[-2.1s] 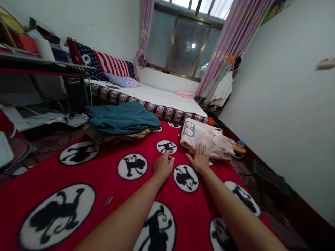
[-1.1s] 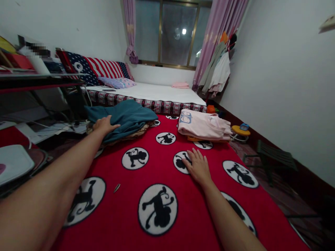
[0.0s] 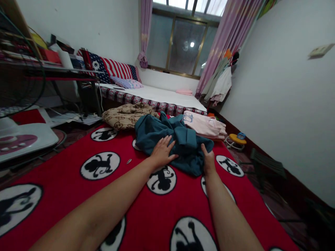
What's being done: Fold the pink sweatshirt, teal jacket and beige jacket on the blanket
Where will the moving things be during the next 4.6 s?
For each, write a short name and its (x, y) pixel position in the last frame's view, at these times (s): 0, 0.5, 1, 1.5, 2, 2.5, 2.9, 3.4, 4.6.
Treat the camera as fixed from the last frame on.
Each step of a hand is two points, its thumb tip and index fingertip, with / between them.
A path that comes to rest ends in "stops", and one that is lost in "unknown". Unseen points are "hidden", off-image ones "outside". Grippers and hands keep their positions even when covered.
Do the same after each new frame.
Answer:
teal jacket: (175, 139) (169, 140) (186, 138) (189, 145) (186, 146) (168, 144) (169, 167) (165, 171) (170, 175)
left hand: (178, 154)/(177, 139) (179, 155)/(175, 141) (179, 145)/(180, 139) (159, 140)/(154, 132) (165, 150)/(157, 136) (132, 117)/(136, 112) (164, 139)/(164, 135) (186, 167)/(192, 162) (166, 149)/(167, 142)
right hand: (202, 144)/(202, 141) (183, 149)/(195, 138) (215, 142)/(214, 142) (207, 141)/(212, 128) (197, 149)/(196, 148) (180, 144)/(181, 144) (188, 141)/(191, 138) (194, 130)/(204, 126) unknown

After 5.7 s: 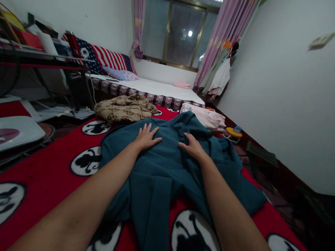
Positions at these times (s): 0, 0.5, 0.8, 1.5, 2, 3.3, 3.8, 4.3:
right hand: (180, 143)/(184, 132) (195, 150)/(196, 145) (228, 154)/(228, 155) (181, 157)/(180, 150) (184, 155)/(183, 150) (183, 155)/(182, 150) (183, 155)/(182, 151) (206, 145)/(214, 137)

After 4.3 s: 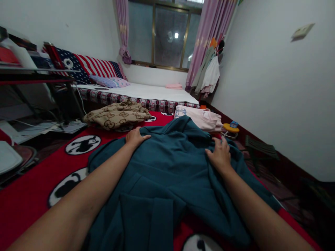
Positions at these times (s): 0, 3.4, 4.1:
teal jacket: (173, 173) (167, 183) (165, 178)
left hand: (150, 135)/(141, 128) (92, 158)/(96, 155) (165, 150)/(163, 141)
right hand: (206, 149)/(212, 139) (237, 175)/(241, 177) (189, 153)/(188, 146)

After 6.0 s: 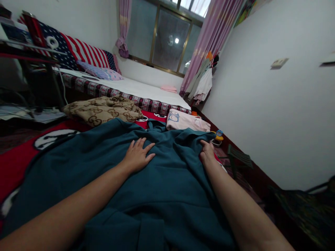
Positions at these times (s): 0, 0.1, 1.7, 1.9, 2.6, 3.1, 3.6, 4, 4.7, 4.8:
left hand: (154, 153)/(154, 143) (154, 154)/(154, 144) (154, 154)/(153, 142) (154, 154)/(153, 142) (156, 153)/(156, 145) (145, 139)/(143, 127) (155, 133)/(153, 125) (154, 184)/(161, 170) (154, 179)/(159, 177) (152, 157)/(157, 155)

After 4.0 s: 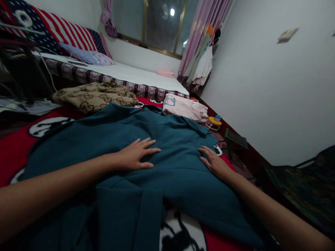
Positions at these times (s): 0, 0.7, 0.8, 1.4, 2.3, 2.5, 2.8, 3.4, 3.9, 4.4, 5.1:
teal jacket: (152, 164) (144, 163) (144, 161) (149, 160) (147, 160) (147, 161) (149, 161) (148, 159) (148, 163) (148, 164) (152, 167)
left hand: (152, 163)/(159, 151) (151, 157)/(156, 156) (149, 139)/(153, 137) (143, 122)/(148, 116) (145, 118)/(144, 104) (138, 123)/(135, 116) (145, 126)/(139, 118) (151, 130)/(148, 120) (151, 129)/(146, 120) (151, 129)/(147, 121) (142, 150)/(145, 137)
right hand: (201, 155)/(199, 149) (155, 138)/(157, 135) (156, 138)/(157, 136) (159, 137)/(159, 137) (163, 135)/(163, 129) (171, 131)/(173, 127) (193, 132)/(199, 123) (206, 115)/(207, 115) (200, 133)/(204, 135) (208, 136)/(209, 134) outside

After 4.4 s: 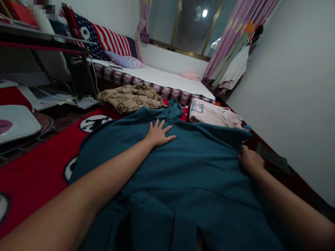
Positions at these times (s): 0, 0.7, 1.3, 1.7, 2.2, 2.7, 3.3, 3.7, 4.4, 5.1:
teal jacket: (167, 171) (178, 181) (182, 165) (186, 169) (173, 173) (163, 164) (174, 168) (166, 164) (170, 163) (183, 168)
left hand: (176, 137)/(171, 126) (166, 158)/(169, 144) (142, 168)/(147, 147) (175, 177)/(175, 152) (152, 194)/(145, 172) unknown
right hand: (239, 153)/(241, 150) outside (227, 182)/(223, 171) outside outside (287, 224)/(283, 215) (227, 210)/(222, 201) (237, 184)/(236, 177) (215, 157)/(213, 154) unknown

